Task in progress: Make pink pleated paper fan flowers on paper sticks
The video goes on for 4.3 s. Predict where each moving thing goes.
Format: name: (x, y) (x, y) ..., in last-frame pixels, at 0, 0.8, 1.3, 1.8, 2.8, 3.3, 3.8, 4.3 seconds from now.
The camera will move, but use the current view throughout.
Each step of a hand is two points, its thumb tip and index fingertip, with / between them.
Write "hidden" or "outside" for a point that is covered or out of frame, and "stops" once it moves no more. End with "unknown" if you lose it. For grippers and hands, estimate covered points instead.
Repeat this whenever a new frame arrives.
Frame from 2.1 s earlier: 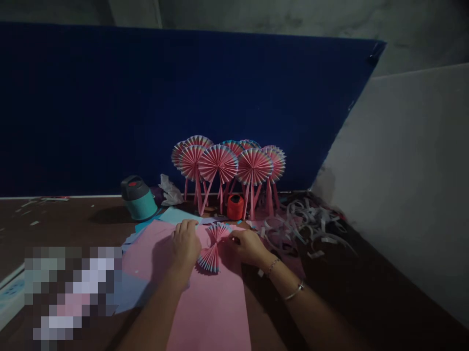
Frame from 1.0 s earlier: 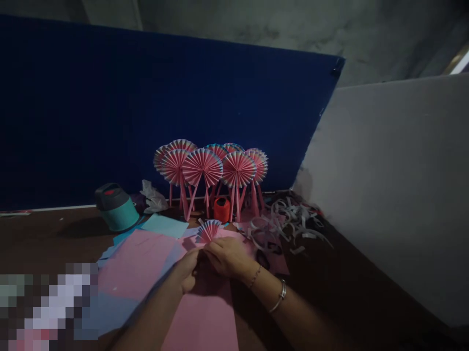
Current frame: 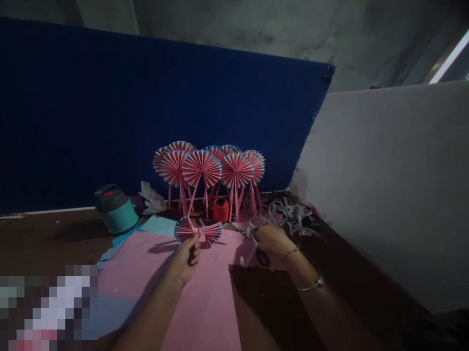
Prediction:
black-handled scissors: (258, 252) (262, 240) (267, 241) (233, 251) (229, 249) stops
left hand: (198, 236)/(200, 237) (201, 232)/(201, 235) (202, 234)/(197, 241) (205, 236)/(202, 242) (206, 234)/(200, 249) (209, 236)/(202, 250) (206, 234)/(198, 251) (206, 232)/(195, 250)
right hand: (257, 239)/(259, 239) (273, 245)/(264, 240) (271, 255)/(265, 253) (233, 259)/(229, 259) (232, 253)/(231, 252) (237, 253)/(235, 246) (233, 253)/(233, 249) (228, 250)/(230, 253)

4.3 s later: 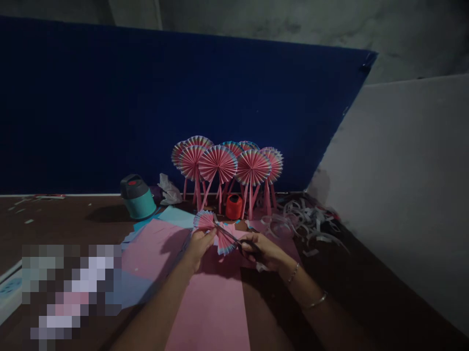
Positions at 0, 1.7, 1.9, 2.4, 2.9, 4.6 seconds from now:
pink pleated paper fan with blue edge: (215, 232) (222, 233) (214, 230) (218, 232) (232, 212) (211, 243)
black-handled scissors: (241, 245) (243, 237) (254, 233) (256, 241) hidden (264, 244)
left hand: (219, 226)/(207, 243) (225, 231)/(223, 238) (215, 226)/(213, 231) (220, 231)/(217, 238) (207, 230)/(208, 227) (208, 228)/(207, 229)
right hand: (241, 246)/(242, 250) (243, 236)/(244, 236) (251, 236)/(253, 232) (254, 234)/(250, 237) (231, 225)/(232, 225) (267, 210)/(256, 213)

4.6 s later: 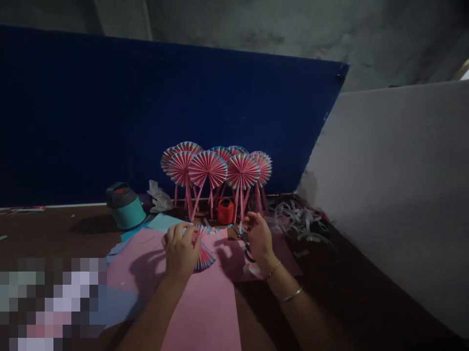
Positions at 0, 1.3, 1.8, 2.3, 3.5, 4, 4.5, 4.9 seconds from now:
pink pleated paper fan with blue edge: (202, 250) (199, 249) (193, 231) (200, 231) (204, 230) (205, 227) (214, 232) (215, 233)
curled white tape strip: hidden hidden (251, 217) hidden (218, 239) (219, 234) hidden hidden
left hand: (198, 234)/(198, 235) (193, 246)/(193, 237) (188, 233)/(184, 218) (206, 233)/(203, 228) (210, 238)/(207, 234) (199, 237)/(199, 223) (205, 245)/(211, 227) (209, 246)/(212, 226)

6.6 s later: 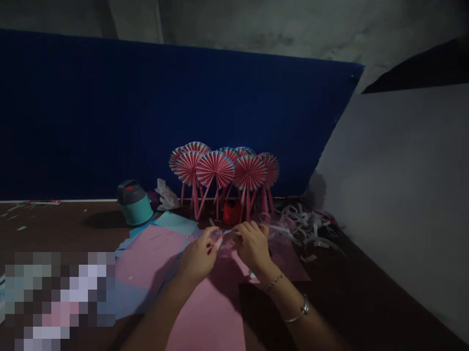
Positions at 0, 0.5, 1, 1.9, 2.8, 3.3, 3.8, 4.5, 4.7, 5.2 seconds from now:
pink pleated paper fan with blue edge: (218, 241) (221, 241) (220, 241) (221, 239) (230, 238) (217, 233) (206, 227) (224, 235) (224, 239) (226, 240)
curled white tape strip: (230, 235) (235, 236) (232, 237) (249, 221) (260, 220) hidden hidden hidden hidden hidden
left hand: (213, 246)/(218, 230) (215, 248)/(223, 231) (215, 246)/(221, 231) (213, 244)/(216, 227) (227, 241)/(221, 228) (217, 232)/(209, 226) (210, 230)/(200, 222) (221, 242)/(212, 223) (221, 246)/(216, 221) (224, 243)/(215, 219)
right hand: (237, 234)/(233, 233) (239, 236)/(233, 235) (238, 241)/(232, 233) (254, 226)/(255, 222) (230, 230)/(229, 236) (268, 212)/(264, 214) (273, 215)/(277, 220) (226, 242)/(217, 239) (226, 240)/(221, 240) (235, 234)/(230, 233)

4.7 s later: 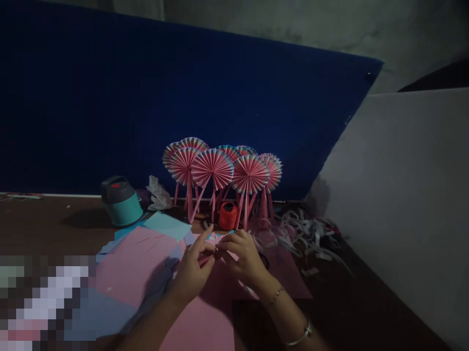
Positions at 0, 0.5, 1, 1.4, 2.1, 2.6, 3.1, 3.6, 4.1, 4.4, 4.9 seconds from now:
pink pleated paper fan with blue edge: (218, 248) (221, 249) (219, 241) (215, 244) (215, 245) (216, 244) (216, 244) (213, 243) (217, 240) (212, 235) (214, 235)
short white tape backing piece: hidden hidden hidden hidden hidden hidden hidden hidden (234, 236) (251, 234) hidden
left hand: (215, 256)/(211, 226) (218, 253)/(210, 224) (214, 252)/(210, 226) (212, 255)/(211, 229) (211, 256)/(212, 230) (210, 258)/(215, 231) (210, 258)/(216, 231) (210, 258)/(218, 233) (210, 250)/(210, 229) (205, 248)/(206, 227) (203, 251)/(209, 229)
right hand: (220, 250)/(215, 250) (231, 242)/(225, 241) (220, 250)/(216, 254) (219, 252)/(216, 259) (220, 254)/(213, 257) (221, 255)/(217, 262) (222, 256)/(218, 263) (223, 256)/(218, 263) (244, 233)/(243, 237) (261, 225)/(261, 232) (233, 240)/(230, 243)

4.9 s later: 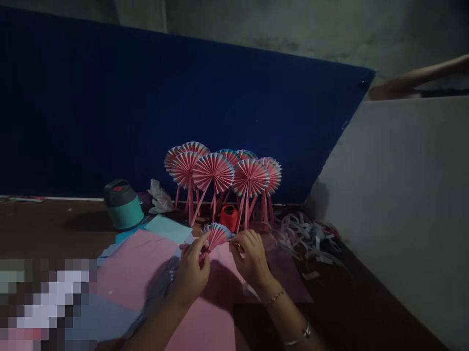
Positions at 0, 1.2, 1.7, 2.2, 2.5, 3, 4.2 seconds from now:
pink pleated paper fan with blue edge: (215, 238) (205, 243) (204, 242) (206, 247) (210, 253) (209, 254) (210, 261)
left hand: (204, 254)/(210, 232) (206, 239)/(204, 240) (205, 240)/(204, 240) (209, 243)/(208, 245) (214, 248)/(213, 250) (214, 250)/(213, 251) (219, 259)/(215, 262)
right hand: (234, 243)/(231, 246) (225, 252)/(222, 252) (224, 259)/(219, 253) (231, 250)/(227, 252) (235, 248)/(232, 250) (232, 249)/(228, 248) (221, 258)/(217, 262)

